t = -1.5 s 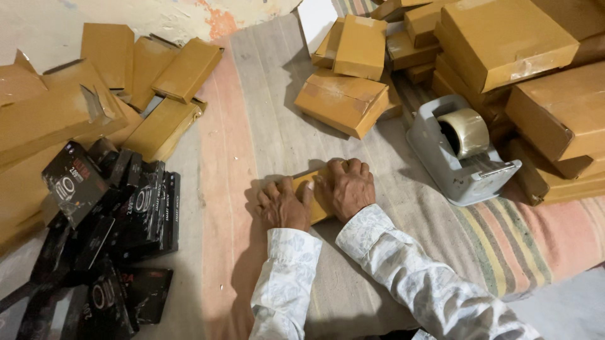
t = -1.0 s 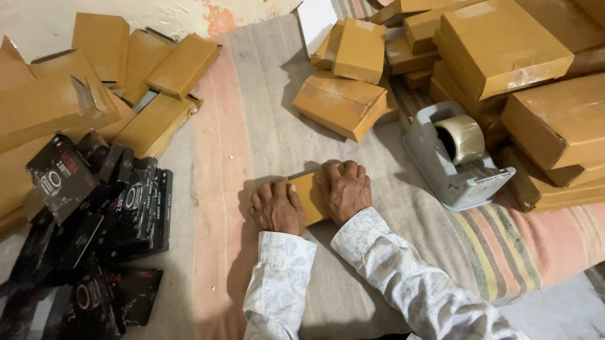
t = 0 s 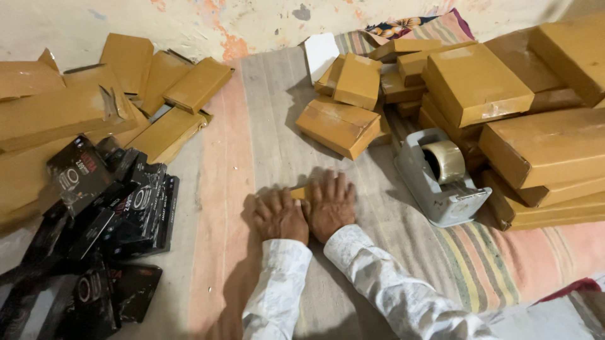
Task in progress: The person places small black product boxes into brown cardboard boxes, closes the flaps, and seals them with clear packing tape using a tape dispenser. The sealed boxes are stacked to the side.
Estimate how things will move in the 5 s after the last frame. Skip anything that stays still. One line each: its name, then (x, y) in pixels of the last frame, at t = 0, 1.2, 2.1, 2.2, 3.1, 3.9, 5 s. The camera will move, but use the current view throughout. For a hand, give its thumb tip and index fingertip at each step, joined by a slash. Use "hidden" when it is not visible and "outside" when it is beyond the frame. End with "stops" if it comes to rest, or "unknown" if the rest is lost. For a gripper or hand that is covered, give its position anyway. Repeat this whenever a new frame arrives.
small sealed brown cardboard box: (302, 202) (304, 206) (306, 211) (305, 212) (316, 206) (393, 81) (393, 81)
left hand: (294, 203)/(281, 187) (314, 231)/(301, 195) (286, 207)/(272, 193) (279, 195)/(270, 188) (285, 203)/(279, 193) (259, 199)/(266, 197) (101, 189)/(83, 173)
right hand: (308, 200)/(317, 178) (315, 241)/(309, 190) (339, 202)/(342, 181) (329, 192)/(342, 172) (333, 191)/(345, 178) (395, 127)/(382, 132) (302, 229)/(303, 224)

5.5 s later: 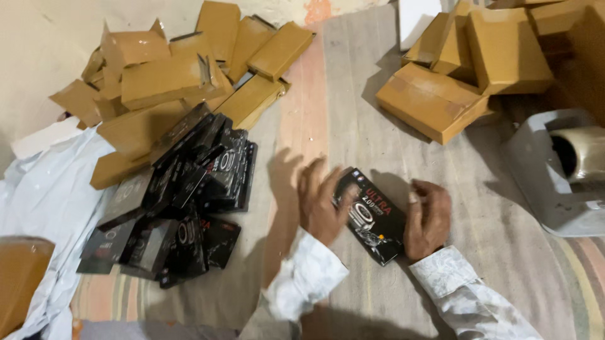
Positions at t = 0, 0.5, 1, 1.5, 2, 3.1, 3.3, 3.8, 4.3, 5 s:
black smartwatch box: (371, 215) (359, 205) (348, 199) (439, 240) (464, 239) outside (470, 194) (347, 204) (397, 202) (419, 195)
small brown cardboard box with end flaps: (251, 101) (251, 101) (279, 100) (326, 187) (342, 186) (370, 228) (364, 236) (345, 219) (393, 213) (414, 209)
left hand: (352, 189)/(336, 167) (284, 121)/(252, 101) (294, 119)/(271, 87) (338, 203)/(319, 157) (369, 153)/(357, 154) (342, 192)/(347, 211) (332, 194)/(346, 204) (292, 180)/(317, 192) (342, 201)/(336, 188) (366, 186)/(361, 172)
right hand: (415, 195)/(417, 185) (389, 197)/(391, 193) (358, 238)/(372, 192) (436, 250)/(466, 227) (458, 270)/(493, 232) (584, 226)/(575, 210) (480, 214)/(476, 200) (373, 244)/(410, 174) (420, 207)/(448, 186) (455, 184)/(449, 152)

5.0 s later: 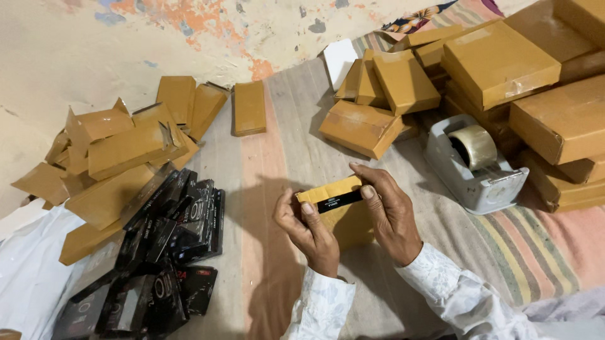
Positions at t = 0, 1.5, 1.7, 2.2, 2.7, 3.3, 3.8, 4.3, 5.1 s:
small brown cardboard box with end flaps: (337, 212) (330, 218) (346, 197) (341, 206) (350, 211) (350, 211) (350, 211) (350, 211) (339, 209)
grey tape dispenser with clear tape roll: (473, 165) (473, 165) (473, 165) (473, 165) (473, 165) (471, 152) (464, 158) (462, 161) (455, 159)
strip of clear tape: hidden hidden hidden hidden hidden hidden hidden (481, 184) (473, 228)
left hand: (305, 204)/(300, 194) (307, 221)/(299, 209) (342, 211)/(308, 192) (374, 223)/(359, 171) (448, 211)/(428, 176) (462, 196)/(453, 170) (458, 203)/(440, 196) (462, 202)/(447, 203) (421, 212)/(395, 192)
right hand: (366, 188)/(358, 166) (357, 217)/(348, 198) (367, 208)/(374, 184) (404, 227)/(403, 215) (527, 170)/(530, 160) (517, 181)/(523, 165) (479, 169)/(485, 179) (495, 184)/(500, 194) (476, 232)/(476, 234)

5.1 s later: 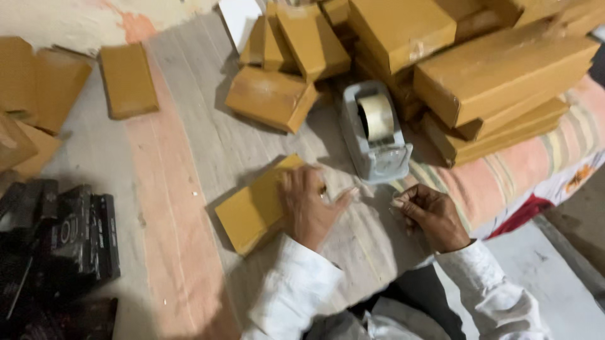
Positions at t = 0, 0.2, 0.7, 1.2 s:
small brown cardboard box with end flaps: (265, 205) (282, 194) (264, 236) (249, 231)
strip of clear tape: (397, 201) (389, 217) (366, 228) (315, 232)
left hand: (350, 194)/(323, 176) (313, 200)/(299, 143) (282, 200)/(260, 173) (262, 230)/(233, 234)
right hand: (399, 205)/(399, 206) (392, 217)/(388, 213) (367, 223)/(376, 179) (310, 232)/(310, 175)

